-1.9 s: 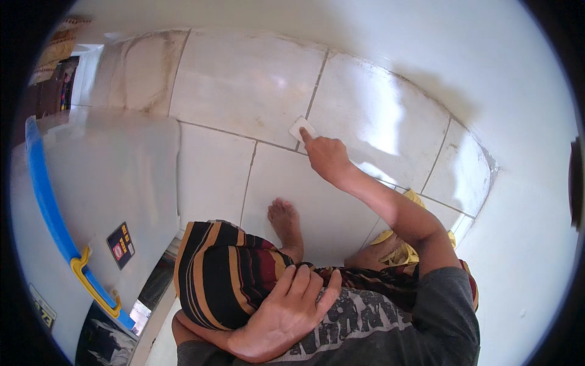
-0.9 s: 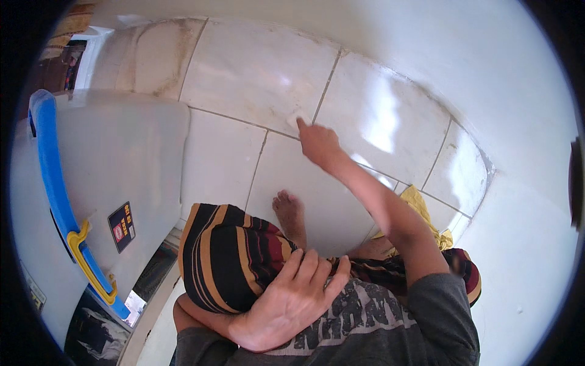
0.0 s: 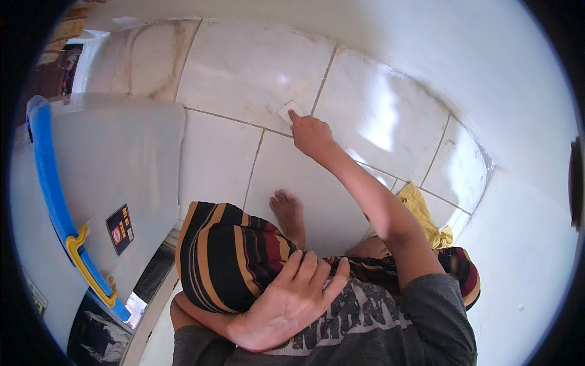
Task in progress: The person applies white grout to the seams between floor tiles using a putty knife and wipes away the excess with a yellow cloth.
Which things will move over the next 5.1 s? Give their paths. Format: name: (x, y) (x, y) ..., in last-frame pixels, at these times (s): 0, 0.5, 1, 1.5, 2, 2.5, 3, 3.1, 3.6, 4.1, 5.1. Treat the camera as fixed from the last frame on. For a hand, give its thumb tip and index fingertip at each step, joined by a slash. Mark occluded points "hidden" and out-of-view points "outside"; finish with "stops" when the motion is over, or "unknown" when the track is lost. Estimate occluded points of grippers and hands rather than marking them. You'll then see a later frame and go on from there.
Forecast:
putty knife with white blade: (291, 113) (303, 107) (301, 100) (308, 105) (306, 103) (303, 101) (308, 107) (303, 105) (274, 110) (274, 125) (271, 136)
right hand: (296, 131)/(293, 113) (310, 124)/(303, 106) (311, 119)/(303, 101) (316, 121)/(307, 104) (315, 122)/(307, 105) (312, 119)/(304, 103) (315, 122)/(307, 105) (314, 120)/(305, 103) (286, 126)/(274, 111) (287, 140)/(276, 122) (275, 149)/(272, 130)

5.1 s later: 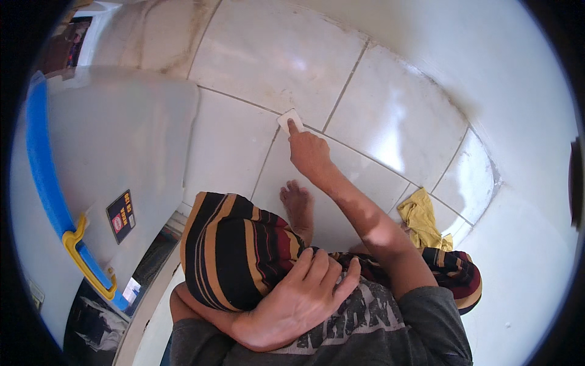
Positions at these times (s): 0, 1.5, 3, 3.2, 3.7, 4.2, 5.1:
putty knife with white blade: (291, 123) (335, 130) (360, 146) (360, 141) (334, 139) (296, 101) (307, 115)
left hand: (330, 290)/(351, 261) (317, 118)/(317, 90) (348, 121)/(343, 119) (342, 112)/(342, 111) (262, 87)/(262, 92) (288, 125)/(298, 101) (293, 135)/(304, 106)
right hand: (294, 138)/(293, 117) (335, 151)/(350, 115) (361, 164)/(374, 135) (362, 162)/(372, 131) (344, 163)/(335, 137) (313, 114)/(302, 97) (316, 130)/(310, 109)

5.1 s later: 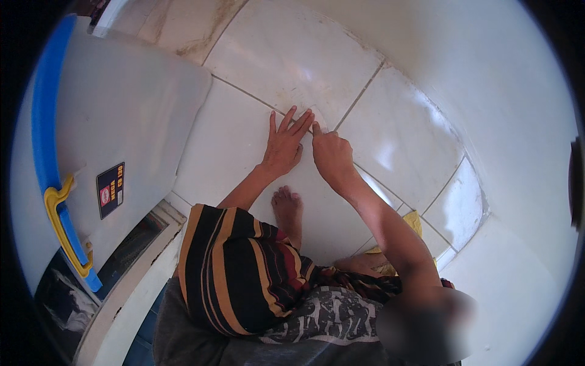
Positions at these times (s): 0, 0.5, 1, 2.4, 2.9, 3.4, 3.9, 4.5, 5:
putty knife with white blade: (312, 123) (312, 112) (313, 117) (305, 106) (330, 111) (329, 97) (333, 108) (343, 113) (347, 94)
left hand: (295, 140)/(310, 113) (300, 135)/(310, 104) (309, 137)/(312, 104) (305, 132)/(304, 97) (325, 141)/(331, 105) (328, 127)/(331, 89) (332, 136)/(339, 97) (338, 139)/(346, 102) (342, 123)/(351, 84)
right hand: (318, 139)/(316, 118) (321, 134)/(317, 113) (322, 135)/(318, 111) (311, 129)/(308, 106) (334, 136)/(334, 114) (330, 127)/(333, 99) (339, 127)/(340, 102) (343, 138)/(346, 117) (344, 120)/(350, 95)

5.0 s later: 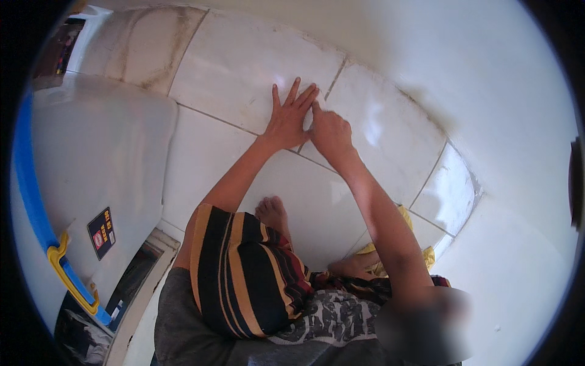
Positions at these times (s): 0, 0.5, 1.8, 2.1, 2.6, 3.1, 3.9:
putty knife with white blade: (314, 101) (316, 85) (352, 96) (347, 93) (322, 145) (230, 130) (138, 203)
yellow cloth: (406, 231) (406, 231) (406, 231) (406, 231) (406, 231) (398, 262) (281, 162)
left hand: (314, 130)/(316, 90) (314, 119)/(318, 80) (301, 141)/(308, 113) (291, 143)/(299, 117) (318, 160)/(329, 166) (236, 138)/(256, 149) (145, 205)/(168, 202)
right hand: (315, 127)/(317, 102) (320, 113)/(323, 88) (361, 117)/(355, 100) (364, 109)/(355, 94) (330, 167)/(334, 146) (379, 249)/(385, 232) (242, 116)/(232, 98)

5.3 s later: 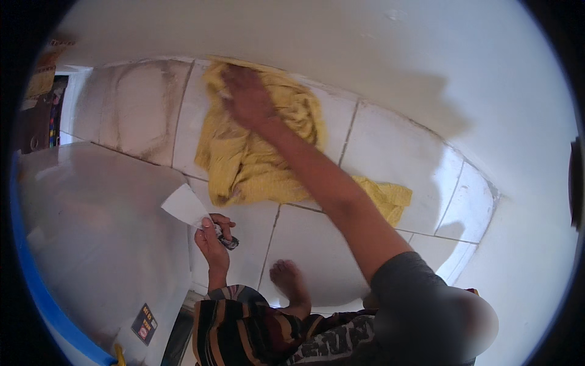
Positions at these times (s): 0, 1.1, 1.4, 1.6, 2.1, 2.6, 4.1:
putty knife with white blade: (195, 213) (282, 139) (272, 106) (274, 113) (276, 106) (269, 96) (277, 98)
yellow cloth: (270, 146) (438, 216) stops
left hand: (205, 217)/(225, 222) (277, 158)/(267, 131) (263, 120)/(276, 93) (267, 122)/(275, 98) (268, 113)/(275, 96) (265, 108)/(272, 91) (274, 106)/(277, 90)
right hand: (223, 106)/(221, 78) (298, 161)/(301, 126) (285, 119)/(284, 99) (285, 126)/(285, 107) (280, 123)/(285, 109) (275, 117)/(282, 104) (284, 115)/(288, 96)

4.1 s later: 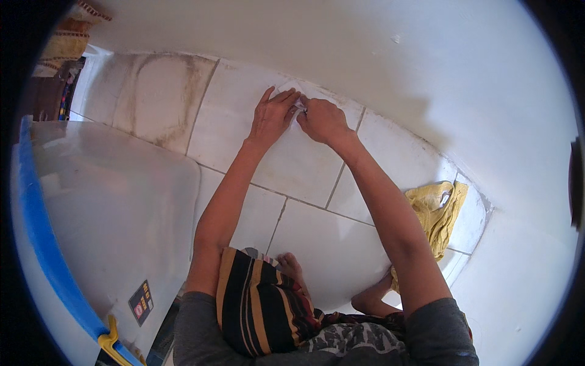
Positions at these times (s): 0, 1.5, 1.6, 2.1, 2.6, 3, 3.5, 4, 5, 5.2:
putty knife with white blade: (298, 102) (300, 99) (298, 97) (359, 170) (332, 149) (331, 151) (322, 193) (282, 179) (279, 196) (274, 189)
left hand: (293, 110)/(299, 96) (294, 107)/(297, 93) (294, 105)/(296, 91) (238, 176)/(234, 183) (232, 199)/(230, 204) (243, 199)/(240, 201) (229, 207)/(235, 212) (232, 205)/(233, 207) (238, 207)/(237, 215) (232, 208)/(239, 214)
right hand: (303, 118)/(307, 102) (309, 113)/(309, 106) (311, 110)/(309, 101) (375, 183)/(369, 174) (345, 159)/(346, 155) (342, 161)/(341, 155) (335, 207)/(328, 194) (299, 189)/(297, 185) (295, 205)/(292, 200) (289, 200)/(286, 196)

